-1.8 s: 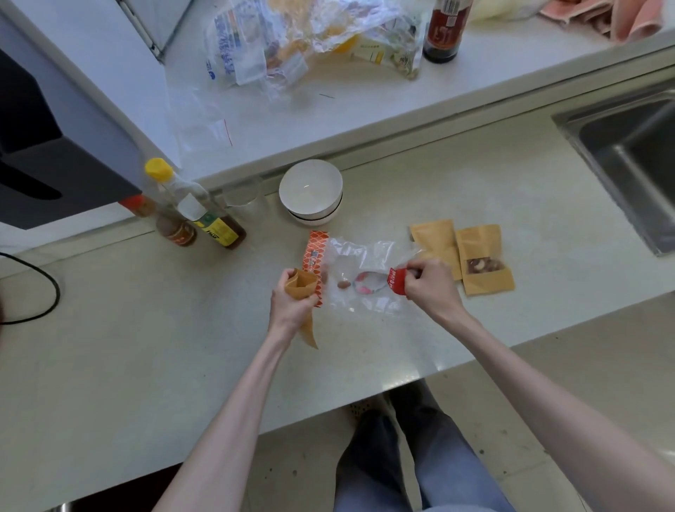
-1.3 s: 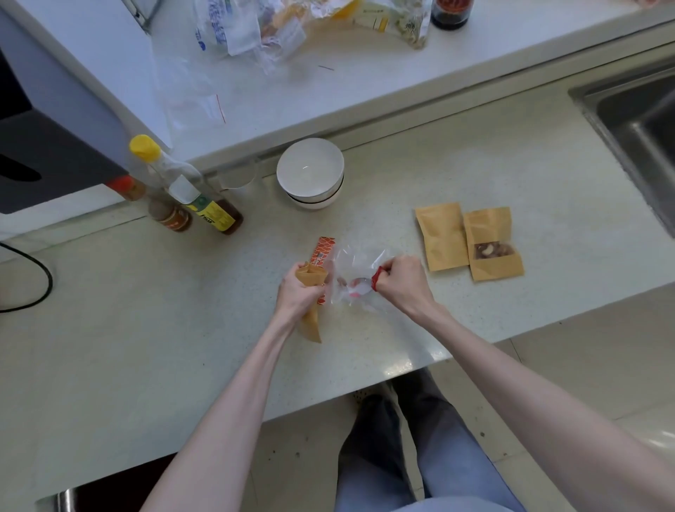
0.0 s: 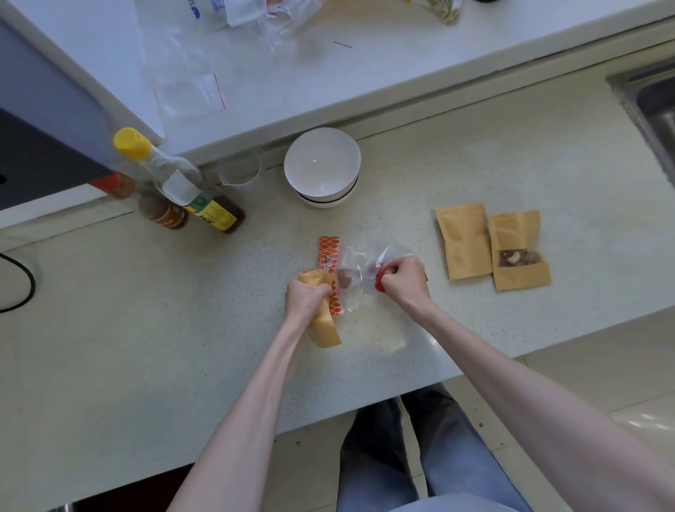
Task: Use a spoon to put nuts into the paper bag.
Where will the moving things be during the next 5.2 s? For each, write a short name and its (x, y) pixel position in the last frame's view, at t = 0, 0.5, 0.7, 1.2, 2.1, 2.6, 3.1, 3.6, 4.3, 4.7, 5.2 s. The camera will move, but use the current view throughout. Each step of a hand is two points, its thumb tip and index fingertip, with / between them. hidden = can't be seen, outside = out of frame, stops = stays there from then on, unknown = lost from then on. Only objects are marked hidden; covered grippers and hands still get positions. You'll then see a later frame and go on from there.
kraft paper pouch: (322, 306) (320, 304) (320, 304) (293, 297) (331, 291) (367, 294) (373, 293) (312, 291) (326, 289) (340, 293) (345, 301)
white ceramic spoon: (362, 279) (396, 266) (428, 270) (461, 275) (428, 268) (421, 287) (415, 284) (426, 265) (427, 254) (426, 257) (434, 272)
clear plastic nut bag with red trim: (361, 274) (373, 275) (382, 286) (382, 286) (382, 286) (382, 286) (382, 286) (382, 286) (396, 269) (400, 275) (398, 275)
spoonful of nuts: (345, 279) (384, 265) (400, 266) (447, 271) (412, 268) (399, 293) (383, 309) hidden hidden hidden hidden
left hand: (332, 291)/(321, 276) (329, 281)/(311, 272) (327, 280)/(308, 270) (309, 285)/(288, 269) (345, 289)/(333, 263) (379, 293)/(368, 276) (380, 298)/(372, 275) (319, 267)/(297, 255) (342, 270)/(321, 253) (352, 277)/(340, 256) (357, 279)/(343, 264)
right hand: (390, 289)/(386, 291) (425, 263)/(418, 260) (455, 270)/(446, 267) (494, 277)/(484, 273) (467, 262)/(454, 264) (461, 260)/(445, 271) (447, 267)/(442, 284) (456, 248)/(446, 253) (456, 242)/(445, 244) (459, 249)/(449, 249) (467, 263)/(457, 264)

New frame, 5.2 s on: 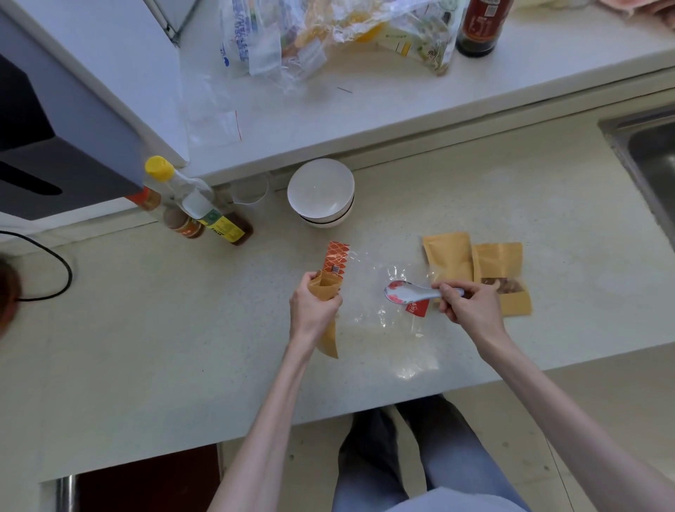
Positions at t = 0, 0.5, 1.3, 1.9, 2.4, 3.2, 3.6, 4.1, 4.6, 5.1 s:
kraft paper pouch: (328, 312) (308, 318) (308, 346) (319, 349) (317, 345) (319, 343) (314, 335) (302, 332) (304, 321) (308, 313)
white ceramic spoon: (410, 292) (411, 299) (443, 314) (377, 326) (373, 320) (363, 322) (363, 308) (365, 310) (376, 293) (384, 286)
clear plastic nut bag with red trim: (377, 292) (370, 301) (370, 301) (370, 316) (373, 309) (368, 305) (361, 299) (362, 302) (365, 283) (370, 271)
left hand: (341, 293)/(328, 279) (323, 304)/(309, 288) (325, 332)/(322, 327) (333, 341)/(328, 331) (330, 335)/(330, 317) (332, 333)/(326, 329) (324, 327)/(324, 314) (314, 324)/(316, 319) (317, 321)/(321, 299) (322, 306)/(322, 288)
right hand: (441, 286)/(431, 287) (442, 293)/(432, 292) (467, 309)/(457, 306) (405, 317)/(389, 324) (408, 312)/(398, 322) (393, 318)/(383, 322) (397, 307)/(387, 312) (401, 309)/(383, 303) (415, 296)/(397, 288) (421, 292)/(406, 284)

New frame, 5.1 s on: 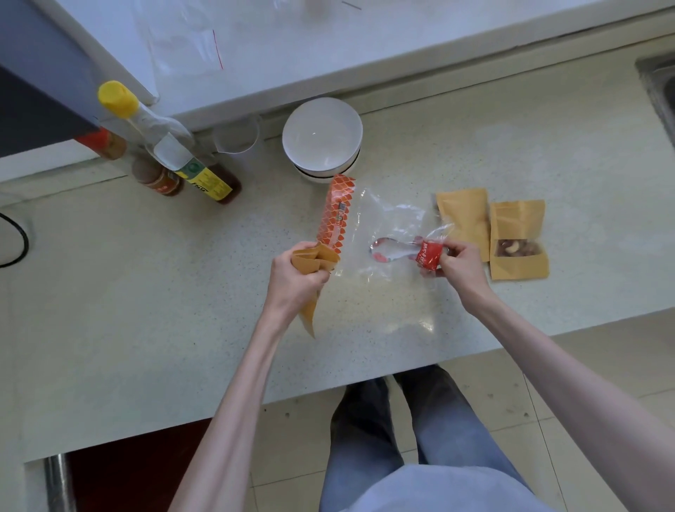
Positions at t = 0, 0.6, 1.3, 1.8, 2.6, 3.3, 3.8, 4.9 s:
kraft paper pouch: (312, 281) (312, 291) (301, 301) (317, 296) (271, 311) (200, 334) (44, 346) outside
white ceramic spoon: (393, 249) (399, 247) (423, 240) (461, 243) (406, 282) (195, 172) outside outside
clear plastic nut bag with red trim: (381, 232) (376, 242) stops
left hand: (328, 272)/(327, 252) (325, 283)/(321, 261) (314, 287)/(317, 273) (332, 287)/(335, 266) (294, 296)/(268, 272) (224, 306)/(193, 300) (65, 314)/(14, 306) outside
right hand: (435, 256)/(419, 247) (434, 243)/(427, 239) (446, 236)/(436, 233) (495, 245)/(486, 242) (438, 251)/(433, 264) (226, 98)/(236, 129) outside outside

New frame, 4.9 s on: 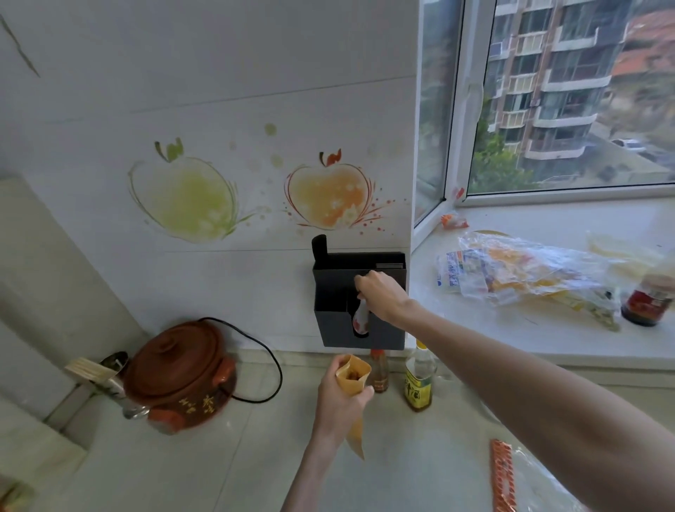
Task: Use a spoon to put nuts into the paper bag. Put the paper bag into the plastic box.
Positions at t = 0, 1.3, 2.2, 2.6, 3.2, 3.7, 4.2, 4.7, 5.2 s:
kraft paper pouch: (354, 393) (474, 397) outside outside outside outside outside outside outside
left hand: (372, 387)/(363, 365) (514, 403)/(493, 370) outside outside outside outside outside outside outside
right hand: (366, 293)/(364, 290) (495, 379)/(495, 358) outside outside outside outside outside outside outside

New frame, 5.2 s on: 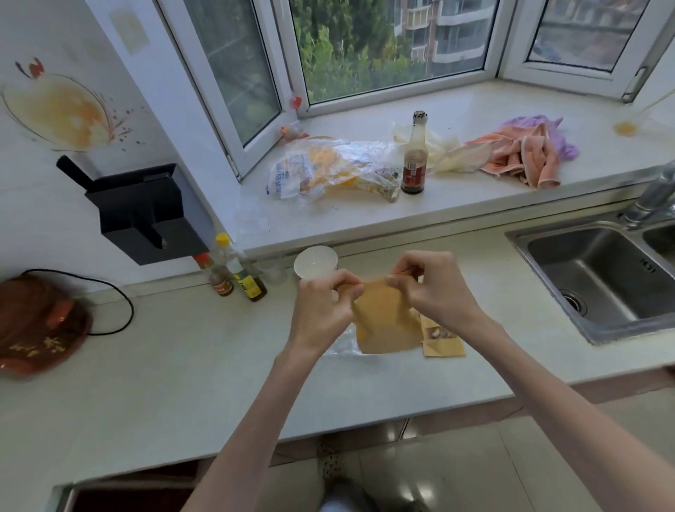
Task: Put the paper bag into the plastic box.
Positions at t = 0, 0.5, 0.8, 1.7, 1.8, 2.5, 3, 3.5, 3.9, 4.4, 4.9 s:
kraft paper pouch: (384, 317) (332, 334) (315, 333) (430, 342) (457, 331) (497, 299) (497, 306) stops
kraft paper pouch with window: (442, 336) (442, 336) (442, 336) (442, 336) (442, 336) (442, 336) (442, 338) (421, 275) (380, 199) (341, 200) (332, 202)
left hand: (361, 288)/(365, 287) (311, 321)/(314, 319) (295, 319)/(299, 316) (341, 341)/(350, 337) (357, 337)/(366, 333) (414, 322)/(419, 317) (437, 320)/(420, 313) (419, 260)/(412, 255) (372, 175)/(371, 176) (337, 177)/(338, 172) (327, 179)/(327, 179)
right hand: (389, 280)/(393, 283) (341, 312)/(331, 312) (315, 316)/(316, 316) (436, 341)/(445, 341) (464, 332)/(471, 330) (492, 313)/(479, 303) (446, 317)/(449, 313) (419, 257)/(423, 258) (380, 172)/(383, 176) (356, 179)/(349, 177) (337, 179)/(335, 181)

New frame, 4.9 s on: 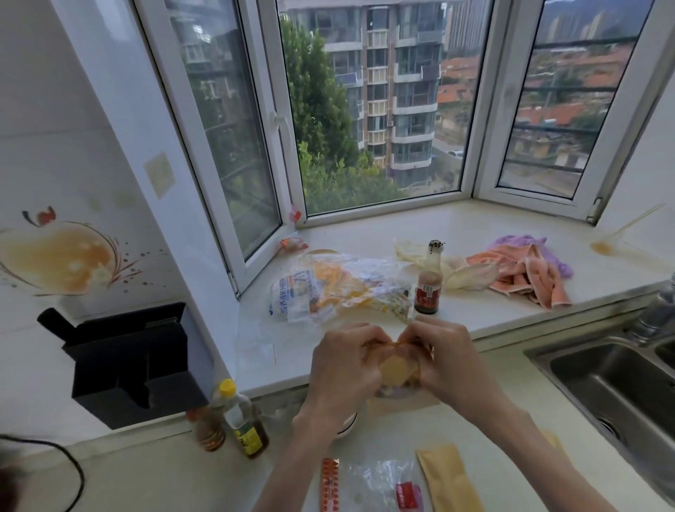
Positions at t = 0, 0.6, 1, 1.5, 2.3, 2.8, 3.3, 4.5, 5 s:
kraft paper pouch with window: (397, 375) (395, 390) (421, 415) (444, 449) (529, 474) (519, 467) stops
kraft paper pouch: (449, 479) (449, 479) (449, 479) (449, 479) (452, 481) (447, 485) (454, 496) (447, 478) (437, 394)
left hand: (393, 349)/(394, 350) (372, 355)/(374, 356) (386, 375)/(391, 377) (402, 417)/(411, 414) (454, 465)/(436, 452) (446, 467)/(423, 451) (453, 471)/(426, 460) (439, 450)/(437, 448) (431, 376)/(432, 369)
right hand: (406, 351)/(404, 354) (412, 353)/(400, 356) (428, 366)/(443, 375) (454, 403)/(451, 402) (556, 481)/(545, 450) (493, 461)/(475, 449) (475, 471)/(463, 461) (453, 452)/(453, 446) (447, 373)/(446, 369)

